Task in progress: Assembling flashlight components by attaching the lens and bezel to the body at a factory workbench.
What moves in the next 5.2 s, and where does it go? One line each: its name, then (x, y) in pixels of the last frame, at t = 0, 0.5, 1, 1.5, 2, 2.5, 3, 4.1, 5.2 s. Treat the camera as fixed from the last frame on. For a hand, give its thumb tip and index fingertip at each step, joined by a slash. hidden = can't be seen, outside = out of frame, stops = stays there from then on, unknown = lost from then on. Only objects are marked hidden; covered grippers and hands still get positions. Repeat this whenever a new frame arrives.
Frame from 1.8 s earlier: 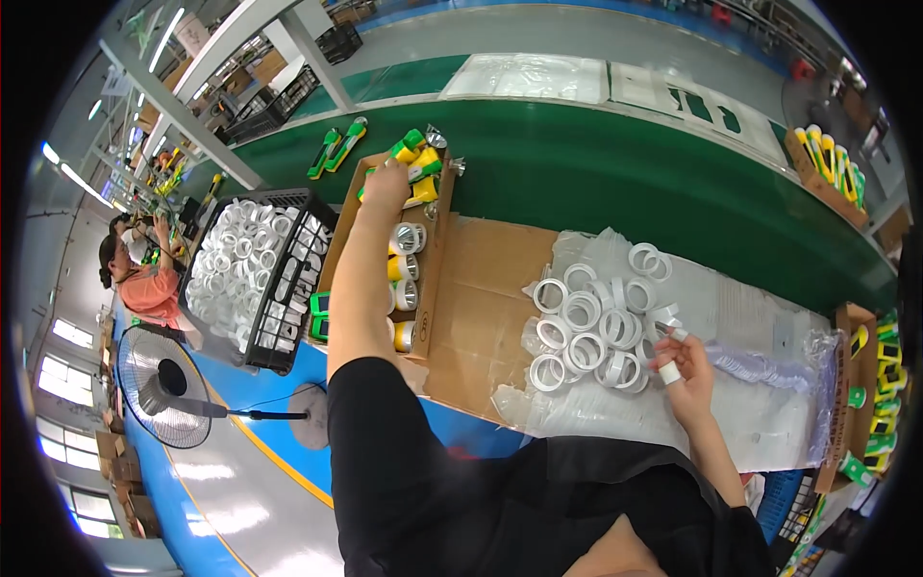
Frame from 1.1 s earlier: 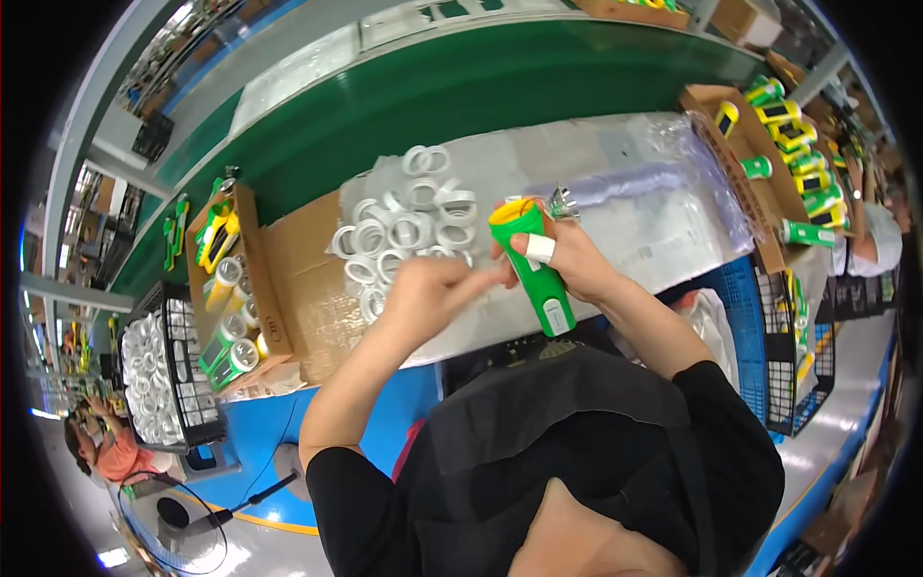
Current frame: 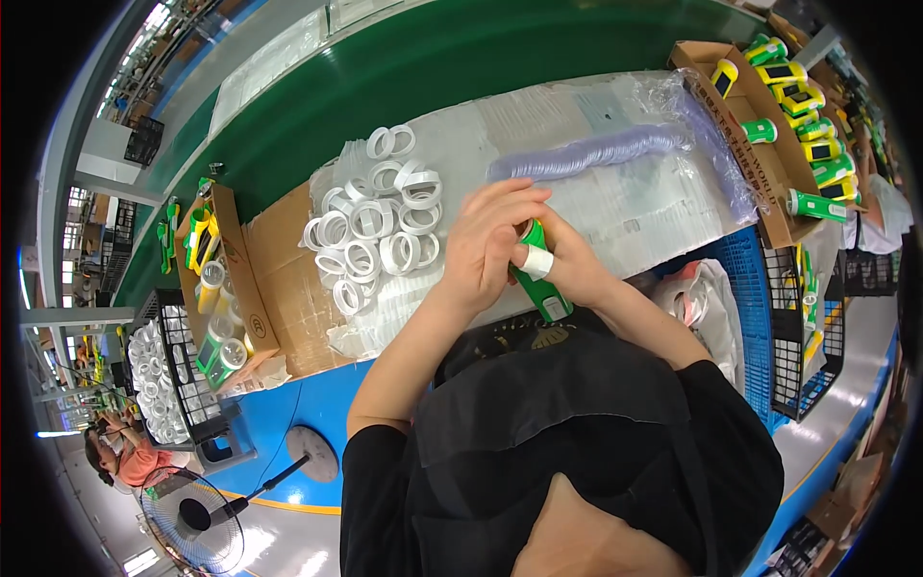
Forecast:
green and yellow flashlight: (541, 274) (562, 253) (546, 249) (506, 206) (492, 192) (498, 204) (505, 209) (456, 258) (209, 276)
green and yellow flashlight: hidden hidden hidden hidden hidden hidden hidden (166, 273) (202, 229)
white bezel ring: (399, 140) (399, 140) (399, 140) (413, 139) (433, 137) (485, 169) (519, 156) (475, 180) (215, 270)
clear plastic lens: hidden hidden (525, 211) (509, 173) (488, 166) (488, 169) (517, 155) hidden hidden
left hand: (514, 221)/(536, 208) (513, 186)/(485, 152) (512, 223)/(526, 188) (447, 125)/(424, 85) (441, 167)/(423, 136) (496, 209)/(490, 166) (534, 196)/(513, 157) (500, 188)/(463, 189) (208, 239)/(198, 229)
right hand: (508, 250)/(498, 220) (552, 208)/(530, 194) (525, 219)/(508, 199) (503, 179)/(488, 158) (475, 181)/(467, 150) (502, 185)/(490, 133) (549, 175)/(528, 149) (477, 244)/(489, 210) (389, 202)/(377, 181)

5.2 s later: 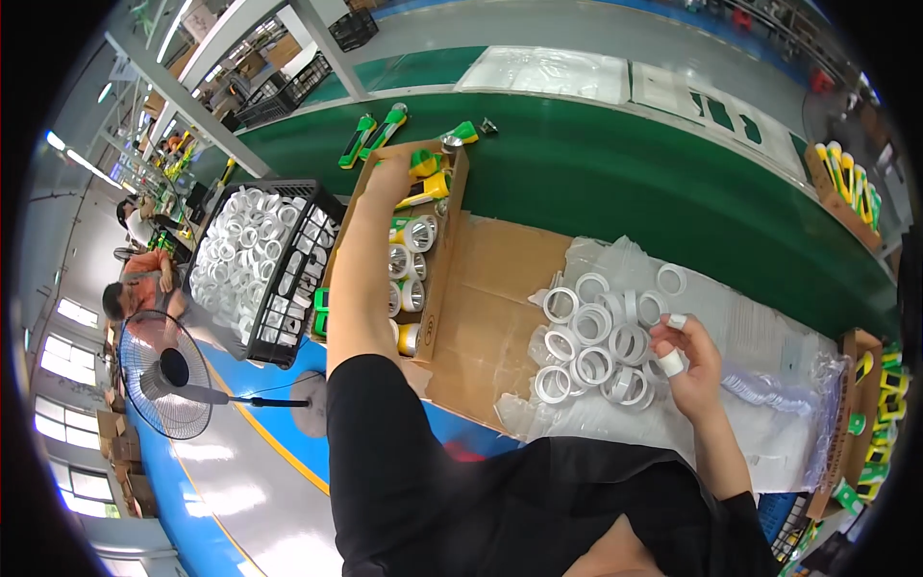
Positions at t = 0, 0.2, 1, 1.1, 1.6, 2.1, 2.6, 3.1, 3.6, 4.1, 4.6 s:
green and yellow flashlight: (412, 164) (454, 138) (703, 477) (700, 479) (720, 484) (734, 466) (728, 475) (740, 420) (734, 410) (743, 431) (743, 434)
white bezel ring: (671, 280) (671, 280) (671, 280) (671, 280) (671, 280) (671, 280) (671, 280) (707, 309) (750, 347) (742, 390) (761, 399)
clear plastic lens: hidden hidden hidden hidden hidden hidden (737, 438) (746, 388) (738, 377) (744, 392) (762, 396)
left hand: (410, 178)/(406, 159) (466, 153)/(459, 121) (731, 423)/(737, 405) (726, 405)/(731, 404) (736, 467)/(740, 440) (708, 376)/(715, 339) (727, 441)/(746, 423) (734, 312)/(735, 277) (739, 367)/(750, 338) (725, 422)/(743, 395) (741, 422)/(760, 397)
right hand: (659, 345)/(663, 319) (665, 338)/(657, 324) (678, 478)/(683, 438) (672, 477)/(686, 437) (703, 447)/(711, 412) (745, 431)/(738, 404) (726, 446)/(722, 413) (736, 399)/(737, 366) (724, 387)/(731, 357) (733, 408)/(756, 368) (769, 419)/(772, 395)

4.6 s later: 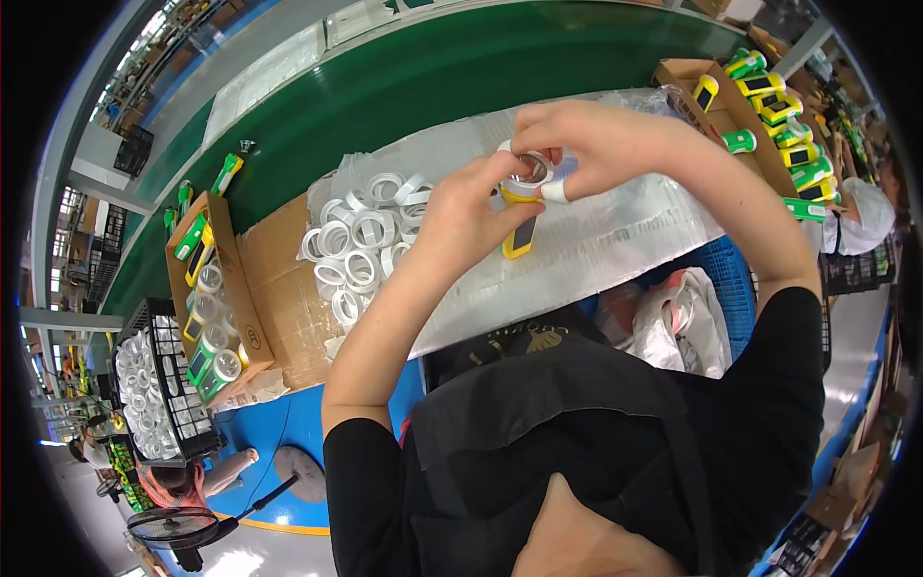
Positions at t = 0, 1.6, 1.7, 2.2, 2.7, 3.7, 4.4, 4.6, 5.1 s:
green and yellow flashlight: (521, 216) (349, 337) (333, 334) (355, 310) (410, 318) (513, 256) (525, 219) stops
white bezel ring: (526, 172) (255, 335) (240, 323) (281, 277) (333, 279) (493, 215) (523, 198) (516, 191) (463, 249)
clear plastic lens: (526, 169) hidden hidden hidden hidden (488, 213) (516, 198) (510, 199) (522, 200)
left hand: (534, 208)/(526, 172) (277, 323)/(286, 279) (249, 325)/(265, 285) (266, 271)/(296, 247) (288, 283)/(328, 274) (520, 234)/(522, 164) (552, 233)/(506, 156) (541, 220)/(502, 150) (475, 258)/(467, 219)
right hand: (557, 181)/(533, 158) (418, 325)/(406, 373) (395, 347)/(374, 348) (396, 338)/(400, 347) (420, 324)/(404, 353) (505, 292)/(481, 263) (500, 241)/(499, 201) (497, 242)/(507, 181) (513, 233)/(514, 173)

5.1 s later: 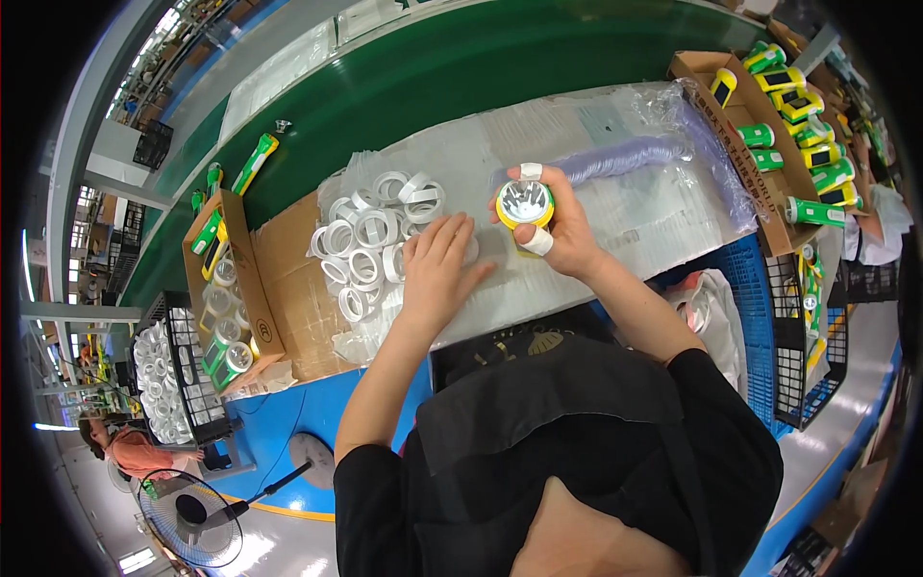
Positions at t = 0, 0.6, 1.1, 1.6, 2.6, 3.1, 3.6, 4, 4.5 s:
white bezel ring: hidden hidden (469, 164) (507, 189) (549, 187) (541, 169) stops
clear plastic lens: (524, 201) (529, 203) (521, 202) (529, 196) (547, 184) (543, 177) (539, 170) stops
left hand: (479, 257)/(471, 218) (464, 189)/(450, 160) (477, 202)/(465, 180) (517, 227)/(508, 194) (559, 223)/(547, 187) (554, 210)/(541, 177) (552, 207)/(534, 175) (556, 208)/(540, 174) (553, 201)/(540, 169)
right hand: (512, 234)/(516, 172) (518, 225)/(521, 178) (505, 226)/(511, 176) (513, 217)/(522, 154) (563, 212)/(554, 181) (579, 199)/(595, 155) (543, 204)/(552, 152) (530, 203)/(538, 146) (546, 191)/(555, 149)

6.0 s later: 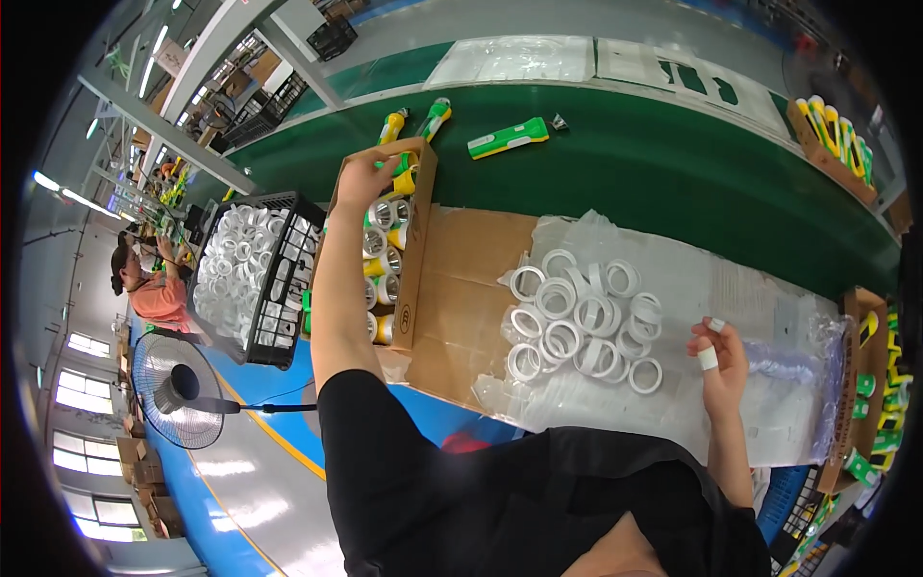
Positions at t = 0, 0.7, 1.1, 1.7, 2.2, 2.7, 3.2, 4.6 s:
green and yellow flashlight: (389, 164) (433, 154) (696, 416) (692, 467) (708, 445) (715, 444) (715, 417) (726, 406)
clear plastic lens: hidden hidden hidden hidden hidden (721, 402) (723, 375) (747, 365)
left hand: (402, 165)/(388, 161) (423, 137)/(413, 115) (665, 313)/(675, 301) (708, 420)/(723, 399) (716, 351)/(720, 303) (710, 410)/(735, 381) (704, 354)/(717, 326) (733, 397)/(745, 370)
right hand: (701, 341)/(706, 319) (657, 300)/(654, 278) (671, 403)/(678, 376) (666, 444)/(663, 404) (721, 406)/(711, 376) (727, 408)/(718, 376) (726, 391)/(709, 347) (764, 384)/(757, 367)

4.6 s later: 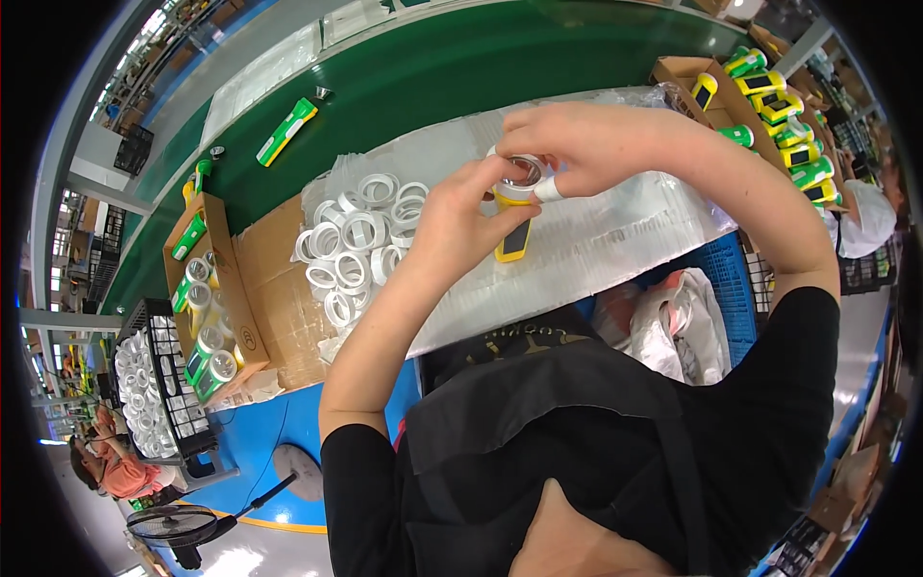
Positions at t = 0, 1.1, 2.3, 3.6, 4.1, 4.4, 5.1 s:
green and yellow flashlight: (515, 219) (512, 221) (509, 227) (191, 242) hidden hidden hidden
green and yellow flashlight: (286, 131) (286, 131) (286, 131) (286, 131) (310, 119) (298, 90) (425, 178)
white bezel ring: (521, 175) (514, 165) (515, 178) (206, 227) hidden hidden hidden
left hand: (534, 211)/(522, 178) (526, 201)/(515, 166) (530, 216)/(520, 181) (207, 237)/(200, 228) (222, 197)/(219, 196) (247, 241)/(236, 223) (239, 308)/(240, 299)
right hand: (559, 177)/(532, 166) (515, 197)/(535, 152) (515, 211)/(529, 160) (316, 111)/(341, 114) (325, 96)/(344, 97) (304, 82)/(316, 73) (415, 220)/(419, 147)

